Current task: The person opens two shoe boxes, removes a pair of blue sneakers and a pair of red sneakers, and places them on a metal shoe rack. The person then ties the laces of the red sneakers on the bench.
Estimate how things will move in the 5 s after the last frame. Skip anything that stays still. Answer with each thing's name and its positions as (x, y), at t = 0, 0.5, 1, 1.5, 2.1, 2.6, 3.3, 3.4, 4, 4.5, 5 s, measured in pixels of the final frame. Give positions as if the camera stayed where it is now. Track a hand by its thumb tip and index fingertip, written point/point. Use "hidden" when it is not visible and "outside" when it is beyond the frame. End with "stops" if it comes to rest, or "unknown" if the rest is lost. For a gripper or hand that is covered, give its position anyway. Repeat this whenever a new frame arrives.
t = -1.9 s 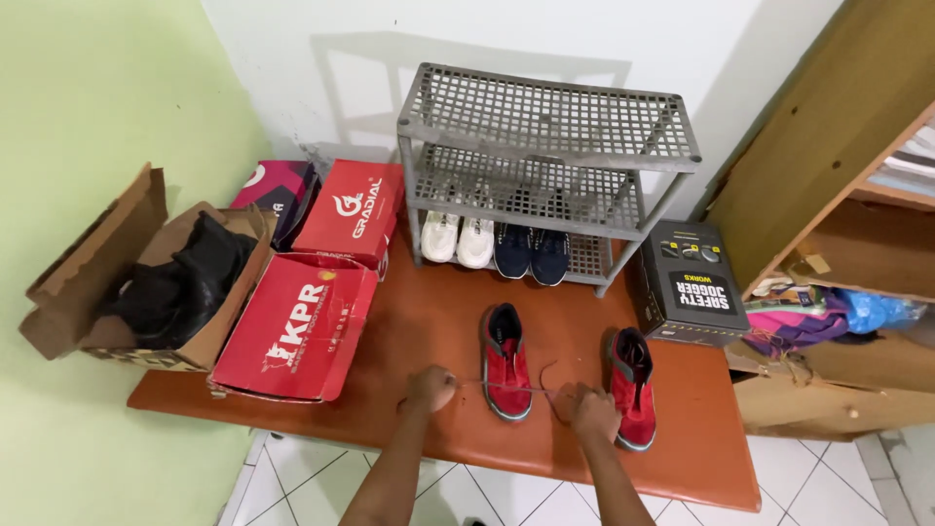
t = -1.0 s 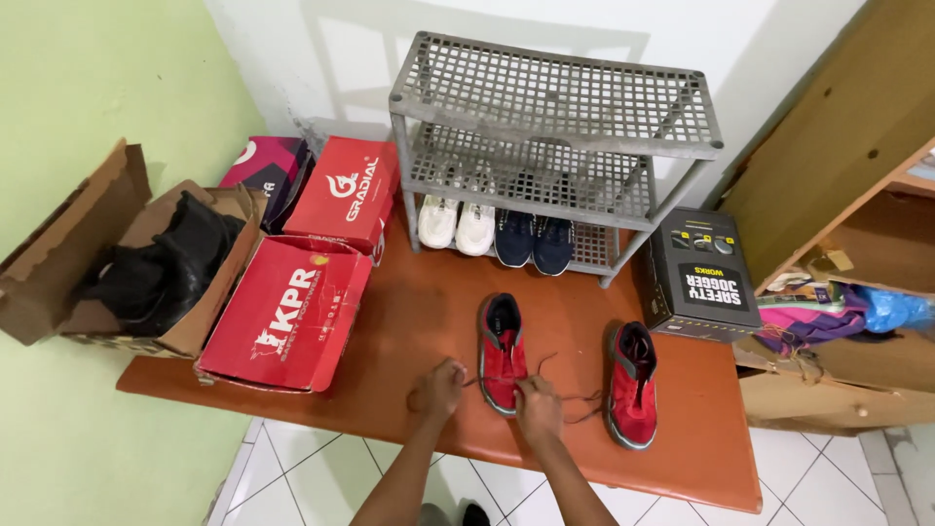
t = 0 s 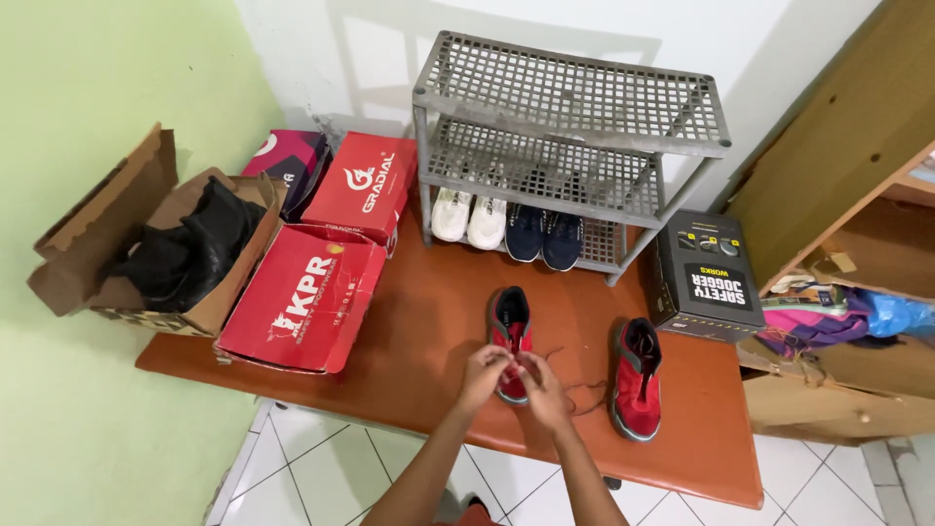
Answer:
left hand: (513, 355)/(511, 354) (488, 347)/(489, 346) (529, 364)/(529, 356) (528, 363)/(529, 360) (518, 371)/(517, 358) (521, 371)/(523, 358) (523, 372)/(523, 364) (523, 372)/(520, 364) (519, 374)/(518, 366) (513, 371)/(523, 356) (514, 361)/(519, 366)
right hand: (519, 366)/(520, 349) (520, 366)/(518, 368) (541, 369)/(540, 352) (531, 371)/(529, 361) (539, 367)/(538, 365) (538, 365)/(535, 371) stops

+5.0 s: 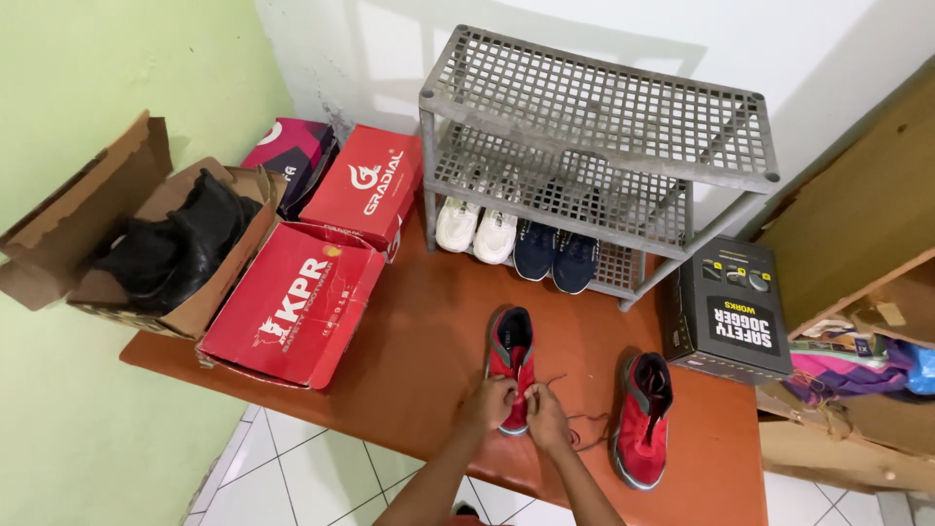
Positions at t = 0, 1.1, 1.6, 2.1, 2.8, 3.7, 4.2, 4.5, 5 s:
dark red shoelace: (527, 393) (520, 390) (514, 392) (507, 387) (504, 396) (487, 387) (508, 398) (507, 399) (488, 389)
left hand: (509, 393)/(514, 398) (512, 390)/(514, 395) (495, 383)/(496, 382) (488, 377)/(491, 383) (507, 397)/(499, 395) (438, 380)/(432, 372) (510, 394)/(506, 391) (502, 406)/(507, 387) (447, 388)/(436, 371)
right hand: (531, 393)/(526, 398) (520, 396)/(512, 368) (521, 398)/(518, 370) (511, 391)/(510, 384) (508, 399)/(504, 393) (507, 402)/(523, 388) (510, 409)/(521, 377) stops

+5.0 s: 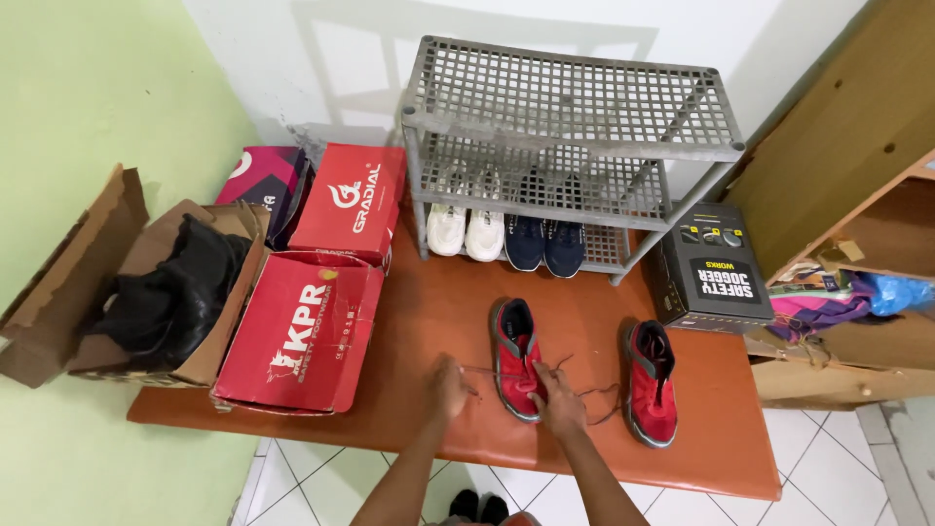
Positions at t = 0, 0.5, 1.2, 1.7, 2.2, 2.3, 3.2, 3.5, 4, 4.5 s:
dark red shoelace: (508, 377) (515, 384) (519, 386) (512, 387) (515, 384) (515, 385) (526, 384) (541, 381) (573, 383) (577, 392)
left hand: (468, 383)/(455, 368) (509, 382)/(506, 371) (514, 391)/(510, 384) (495, 389)/(490, 388) (461, 380)/(446, 370) (443, 389)/(450, 379) (485, 379)/(489, 374) (518, 388)/(531, 367) (526, 398)/(530, 368) (526, 399)/(526, 367)
right hand: (531, 393)/(535, 360) (531, 392)/(539, 366) (532, 394)/(541, 373) (532, 393)/(541, 372) (549, 399)/(550, 377) (546, 406)/(546, 390) (543, 382)/(546, 377) (550, 380)/(548, 380) (589, 382)/(594, 381) (538, 382)/(544, 372)

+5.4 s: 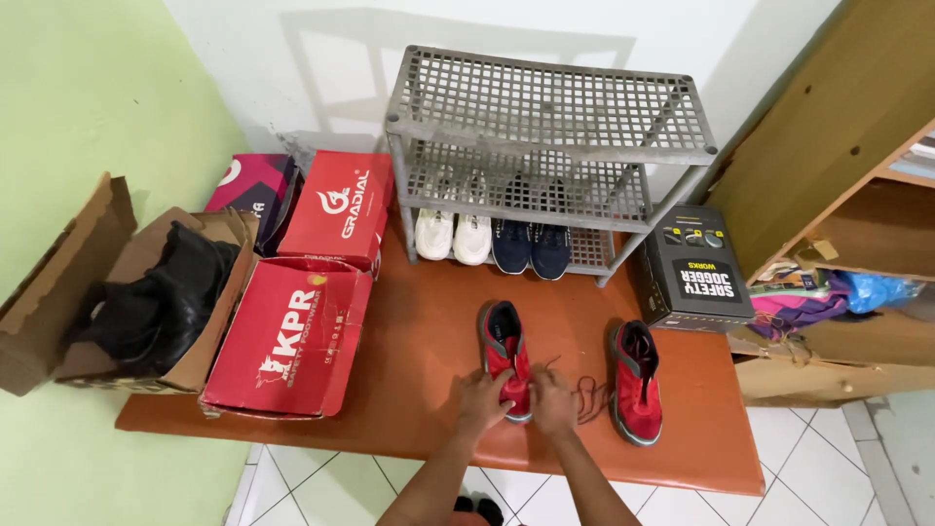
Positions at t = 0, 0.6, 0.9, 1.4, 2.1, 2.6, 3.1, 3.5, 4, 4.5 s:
left hand: (513, 403)/(511, 371) (514, 400)/(512, 368) (510, 383)/(515, 373) (509, 375)/(509, 371) (514, 394)/(496, 370) (511, 370)/(494, 367) (509, 372)/(494, 366) (496, 380)/(491, 370) (502, 382)/(502, 377) (503, 384)/(504, 376)
right hand: (533, 384)/(534, 366) (566, 378)/(564, 379) (558, 379)/(564, 374) (528, 378)/(523, 368) (515, 377)/(512, 373) (517, 382)/(515, 378) (517, 378)/(513, 377) (513, 377)/(509, 378) (509, 378)/(506, 375) (505, 379)/(505, 375)

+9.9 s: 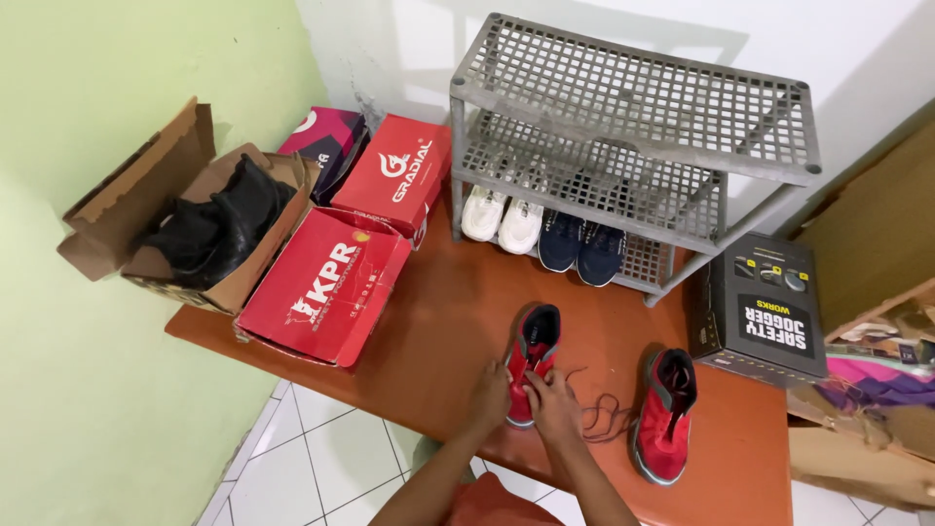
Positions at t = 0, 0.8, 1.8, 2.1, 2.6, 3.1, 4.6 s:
dark red shoelace: (587, 412) (588, 410) (532, 384) (530, 384) (529, 390) (533, 393) (561, 397)
left hand: (500, 387)/(510, 381) (509, 379)/(505, 372) (433, 350)/(439, 348) (450, 359)/(439, 347) (507, 373)/(510, 378) (476, 359)/(483, 357) (512, 380)/(511, 372)
right hand: (525, 387)/(527, 373) (525, 390)/(530, 373) (526, 389)/(530, 370) (523, 388)/(529, 371) (527, 399)/(543, 374) stops

